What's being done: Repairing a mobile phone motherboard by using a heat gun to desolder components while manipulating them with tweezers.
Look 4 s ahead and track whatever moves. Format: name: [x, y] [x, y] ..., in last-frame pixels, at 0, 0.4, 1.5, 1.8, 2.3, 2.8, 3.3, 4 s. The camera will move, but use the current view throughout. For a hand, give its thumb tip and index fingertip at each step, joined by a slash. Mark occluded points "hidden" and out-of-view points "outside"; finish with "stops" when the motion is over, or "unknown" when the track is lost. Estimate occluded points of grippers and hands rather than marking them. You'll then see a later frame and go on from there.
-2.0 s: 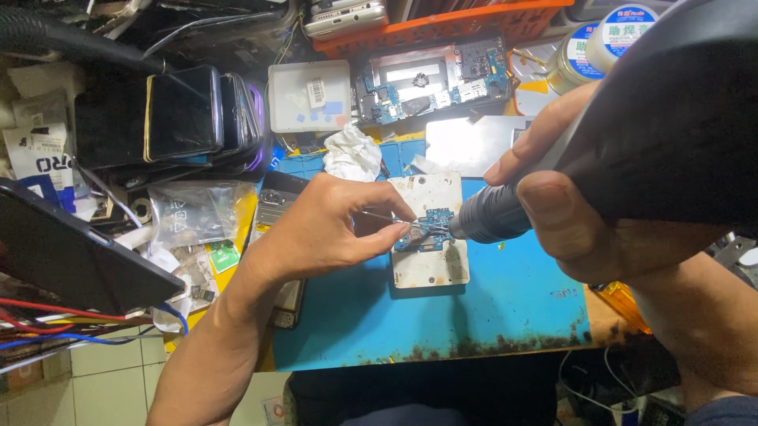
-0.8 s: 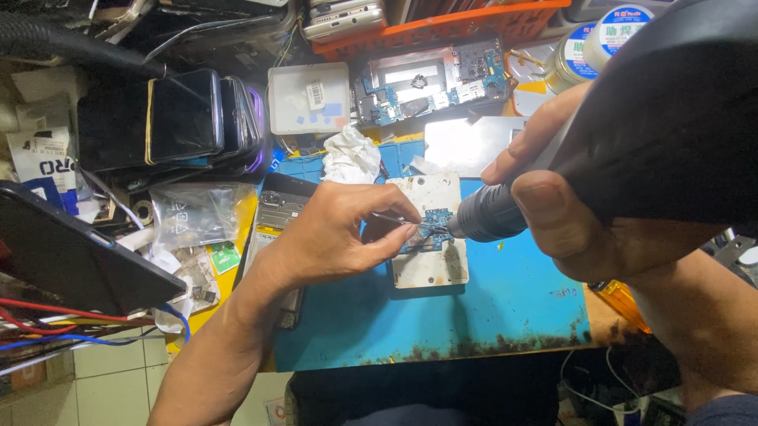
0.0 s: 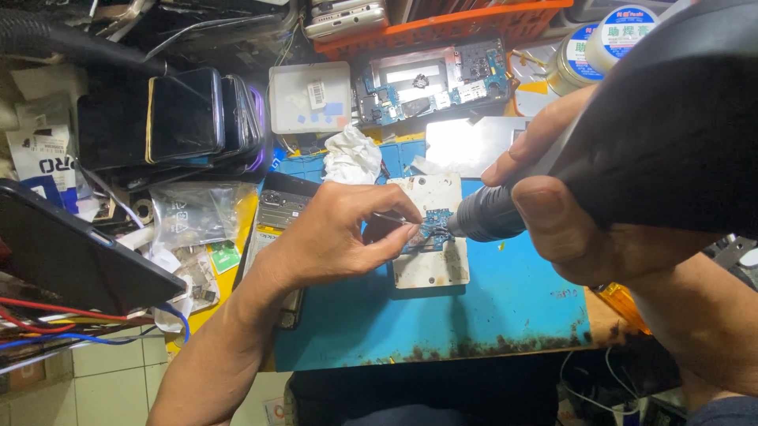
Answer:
black hot air gun: [614, 162] [609, 163] [601, 161] [601, 158] [686, 143] outside outside outside
curved metal tweezers: [403, 221] [401, 220] [394, 215] [395, 215] [394, 198] [491, 122] [493, 125] [490, 129]
left hand: [413, 230]/[415, 226] [411, 228]/[413, 225] [401, 221]/[404, 221] [403, 221]/[405, 220] [402, 202]/[404, 202] [505, 129]/[500, 130] stops
right hand: [514, 168]/[518, 171] [507, 174]/[513, 175] [499, 178]/[499, 171] [500, 176]/[504, 163] [606, 135]/[585, 124] outside outside outside

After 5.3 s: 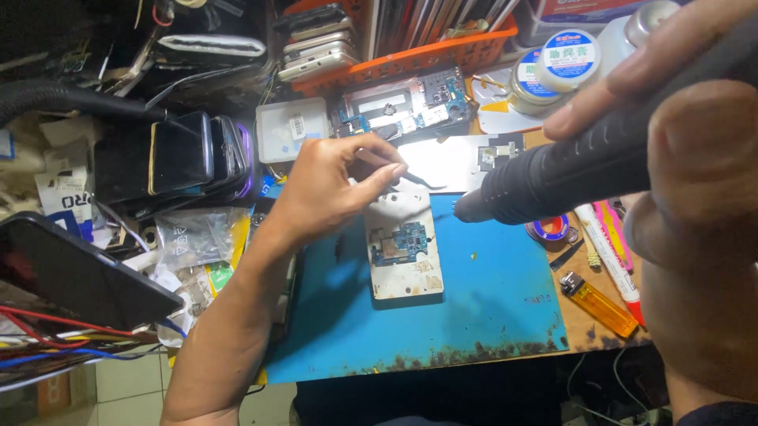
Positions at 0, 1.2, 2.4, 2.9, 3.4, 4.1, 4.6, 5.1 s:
black hot air gun: [634, 148] [485, 188] [507, 176] [635, 125] [718, 128] [658, 128] [654, 133] [645, 138]
curved metal tweezers: [397, 172] [348, 227] [340, 201] [410, 140] [454, 135] [426, 144] [448, 146] [451, 145]
left hand: [404, 172]/[405, 170] [355, 231]/[353, 232] [344, 203]/[350, 198] [419, 146]/[422, 144] [465, 141]/[466, 138] [434, 147]/[438, 143] [462, 150]/[463, 146] [463, 147]/[465, 143]
right hand: [581, 152]/[579, 97] [448, 192]/[457, 168] [425, 194]/[434, 187] [574, 107]/[541, 126] [611, 115]/[583, 107] [575, 113]/[558, 119] [563, 151]/[556, 99] [536, 180]/[536, 125]

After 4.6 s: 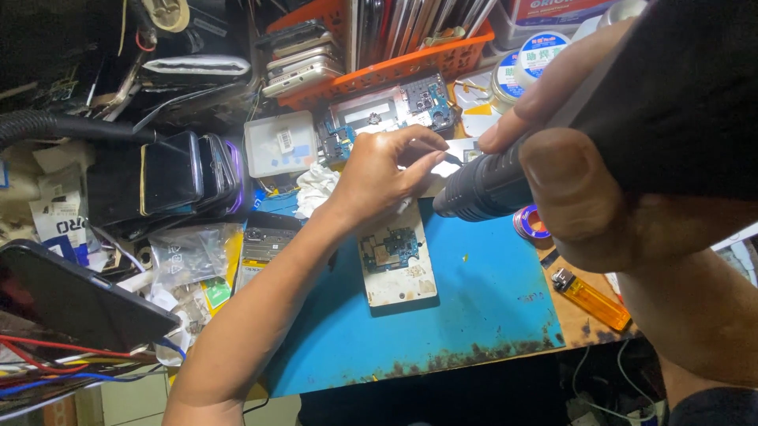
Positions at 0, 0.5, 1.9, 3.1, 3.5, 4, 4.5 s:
black hot air gun: [610, 133] [603, 138] [460, 196] [459, 200] [458, 200] [451, 199] [449, 199]
curved metal tweezers: [431, 151] [433, 150] [338, 237] [337, 248] [336, 241] [311, 222] [320, 255]
left hand: [445, 155]/[446, 151] [445, 152]/[447, 148] [344, 244]/[349, 238] [342, 255]/[346, 246] [341, 250]/[344, 242] [318, 224]/[320, 223] [330, 236]/[331, 259]
right hand: [527, 154]/[519, 105] [505, 183]/[502, 130] [412, 205]/[423, 182] [416, 211]/[423, 180] [416, 212]/[422, 182] [409, 209]/[417, 184] [409, 209]/[417, 184]

